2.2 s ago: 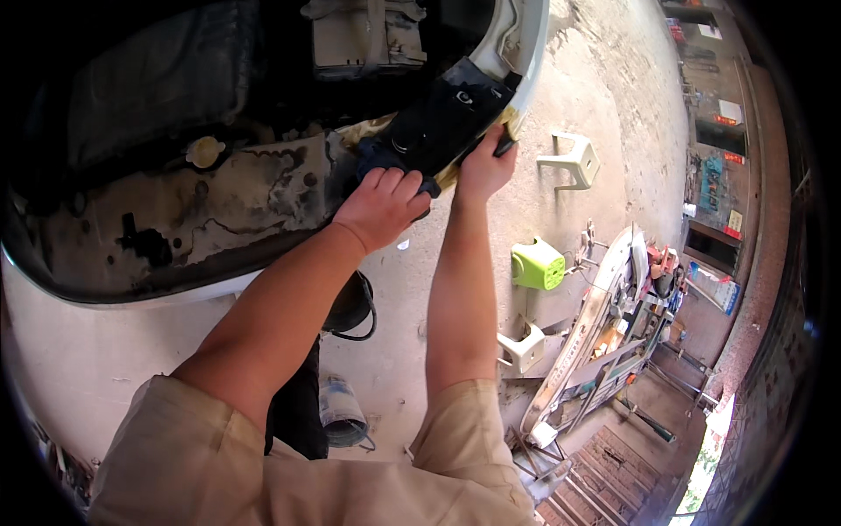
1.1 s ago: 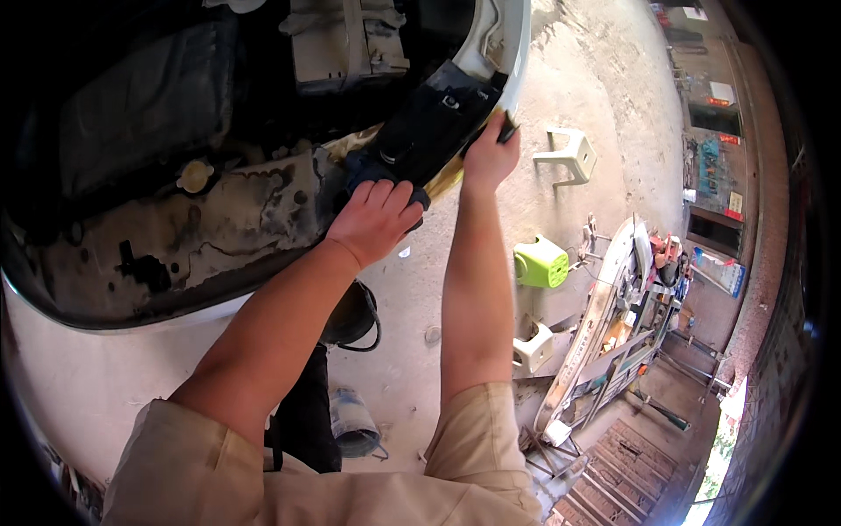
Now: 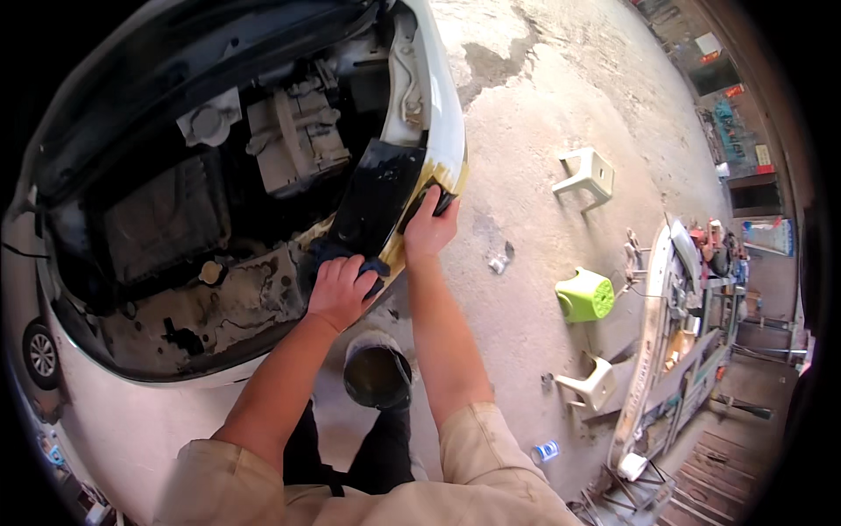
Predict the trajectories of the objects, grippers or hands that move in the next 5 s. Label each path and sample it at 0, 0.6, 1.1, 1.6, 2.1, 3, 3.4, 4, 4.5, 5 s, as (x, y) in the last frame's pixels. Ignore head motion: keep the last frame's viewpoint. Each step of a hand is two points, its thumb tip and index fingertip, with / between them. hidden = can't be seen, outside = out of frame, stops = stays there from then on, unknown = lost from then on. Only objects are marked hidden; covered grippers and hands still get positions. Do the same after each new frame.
dark sandpaper sanding block: (434, 204) (465, 248) (404, 236) (395, 238) (422, 193) (423, 192) (420, 190) (412, 206) (423, 192) (390, 241)
left hand: (371, 293)/(372, 274) (349, 292)/(354, 276) (350, 290)/(352, 273) (351, 288)/(356, 269) (354, 288)/(356, 271) (353, 287)/(356, 270) (352, 285)/(354, 268) stops
right hand: (434, 185)/(438, 192) (454, 256)/(466, 254) (384, 252)/(409, 218) (377, 231)/(419, 204) (402, 198)/(440, 176) (406, 192)/(442, 173) (404, 190)/(443, 173) (397, 205)/(431, 188) (391, 211)/(429, 190) (374, 245)/(410, 218)

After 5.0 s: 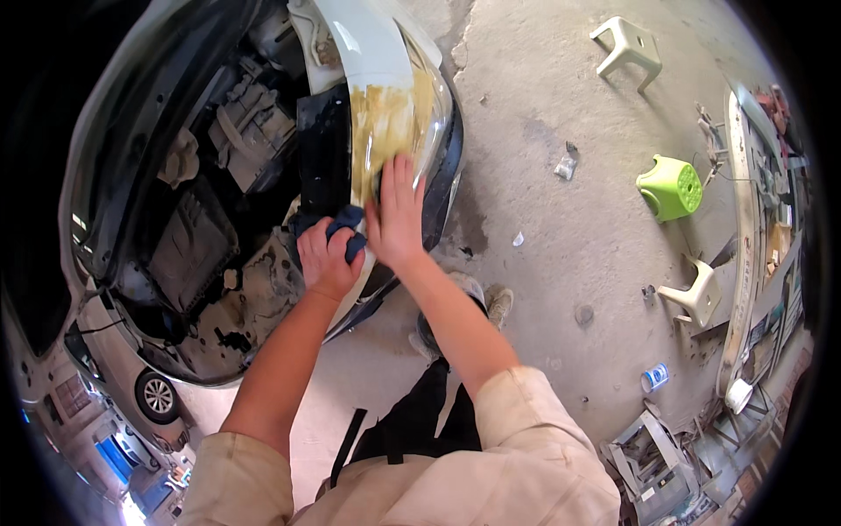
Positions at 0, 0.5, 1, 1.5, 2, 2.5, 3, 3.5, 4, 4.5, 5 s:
dark blue cloth: (334, 225) (336, 224) (335, 224) (324, 227) (318, 243) stops
dark sandpaper sanding block: (384, 184) (386, 182) (383, 166) (372, 189) (361, 240) (361, 269) (367, 227) (391, 150) (385, 196) (374, 246) (389, 207)
left hand: (360, 246)/(351, 228) (360, 245)/(351, 228) (361, 244)/(350, 227) (353, 250)/(339, 236) (343, 270)/(335, 254) (348, 273)/(334, 256) (348, 275)/(335, 257) (349, 274)/(338, 257) stops
right hand: (370, 194)/(395, 151) (371, 192)/(399, 149) (369, 193)/(389, 150) (357, 225)/(379, 178) (347, 257)/(367, 211) (352, 282)/(361, 237) (358, 245)/(375, 199) (363, 186)/(396, 141) (367, 211)/(396, 168) (365, 245)/(386, 204) (376, 217)/(401, 178)

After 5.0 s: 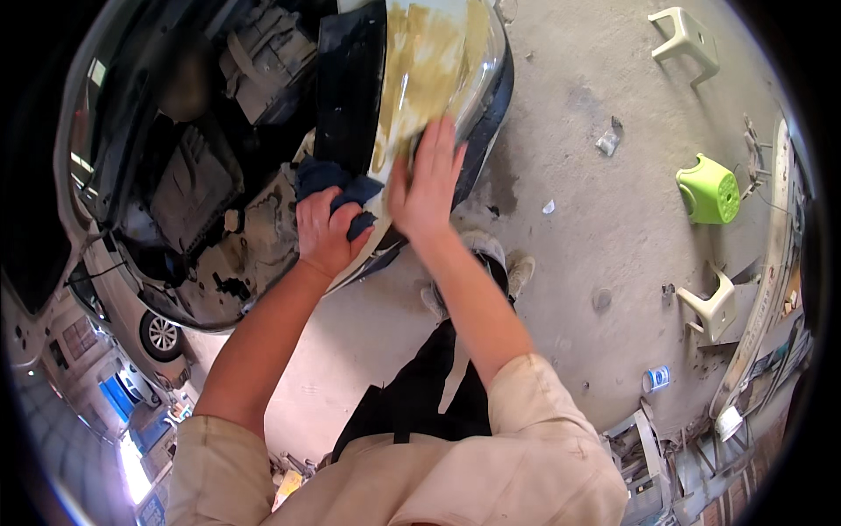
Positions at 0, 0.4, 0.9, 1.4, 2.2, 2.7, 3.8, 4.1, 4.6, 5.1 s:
dark blue cloth: (338, 188) (337, 186) (344, 184) (343, 187) (344, 190) (348, 182) (401, 108) outside (370, 166) (365, 188)
dark sandpaper sanding block: (417, 153) (409, 138) (426, 52) (417, 79) (416, 61) (496, 214) (570, 225) (569, 227) (564, 240) (534, 105)
left hand: (367, 225)/(357, 207) (373, 225)/(361, 204) (379, 226)/(367, 206) (384, 231)/(370, 213) (385, 234)/(371, 213) (386, 218)/(373, 200) (420, 98)/(403, 95) outside (405, 199)/(412, 190) (382, 185)/(369, 174)
right hand: (400, 163)/(435, 121) (389, 154)/(425, 106) (399, 90)/(431, 37) (397, 98)/(431, 47) (400, 79)/(420, 26) (485, 220)/(491, 194) (570, 222)/(564, 220) (576, 224)/(568, 225) (565, 251)/(571, 252) (529, 136)/(540, 81)

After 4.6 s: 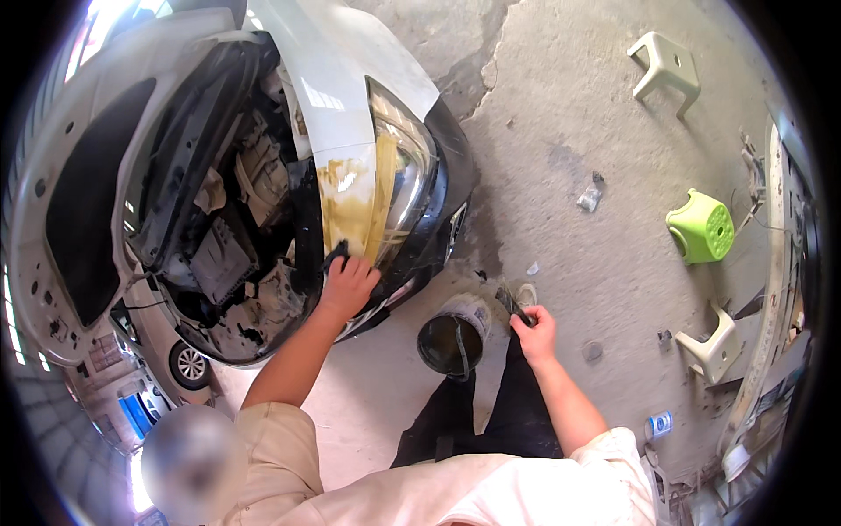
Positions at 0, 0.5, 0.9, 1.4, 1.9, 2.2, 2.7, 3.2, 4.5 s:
dark blue cloth: (340, 258) (335, 275) (346, 274) (356, 267) stops
dark sandpaper sanding block: (514, 306) (443, 210) (358, 195) (364, 172) (369, 200) (369, 197) (365, 173) (367, 199) (355, 186)
left hand: (368, 281)/(371, 275) (348, 273)/(335, 267) (361, 279)/(345, 266) (374, 281)/(354, 259) (378, 281)/(360, 259) stops
right hand: (513, 317)/(520, 317) (442, 235)/(446, 189) (358, 208)/(352, 169) (356, 179)/(363, 146) (360, 198)/(364, 163) (360, 195)/(366, 160) (355, 176)/(361, 140) (355, 193)/(365, 159) (349, 191)/(353, 157)

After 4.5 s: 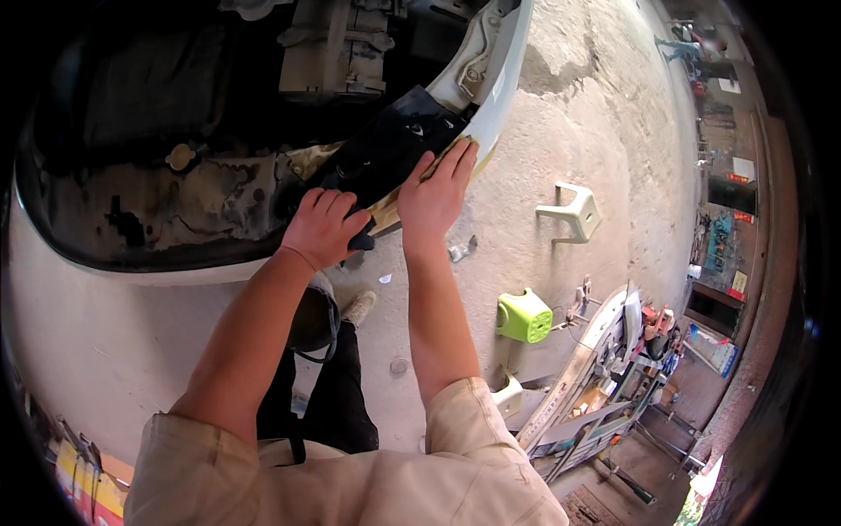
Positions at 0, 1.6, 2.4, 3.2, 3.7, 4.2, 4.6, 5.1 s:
dark sandpaper sanding block: (436, 163) (456, 197) (471, 181) (456, 177) (451, 179) (454, 172) (441, 184) (450, 171)
right hand: (425, 160)/(461, 144) (464, 200)/(478, 188) (460, 181)/(459, 170) (454, 157)/(478, 164) (462, 149)/(461, 156) (462, 149)/(460, 154) stops

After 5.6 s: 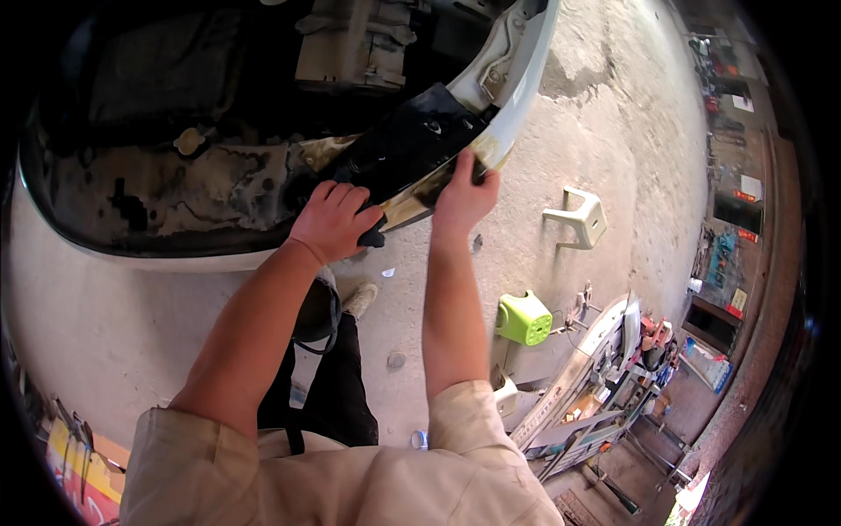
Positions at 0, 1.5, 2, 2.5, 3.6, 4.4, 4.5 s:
dark blue cloth: (360, 220) (357, 222) (354, 220) (339, 224) (422, 153) (301, 252) (302, 250)
dark sandpaper sanding block: (451, 178) (429, 198) (414, 210) (424, 252) (417, 320) (410, 306) (433, 263)
left hand: (360, 241)/(376, 211) (359, 244)/(376, 212) (357, 241)/(372, 211) (345, 231)/(356, 214) (424, 175)/(435, 171) (308, 260)/(320, 259) (306, 258)/(321, 257)
right hand: (469, 145)/(468, 159) (441, 171)/(443, 178) (425, 186)/(422, 188) (443, 238)/(437, 237) (428, 314)/(425, 311) (414, 311)/(418, 294) (420, 269)/(446, 254)

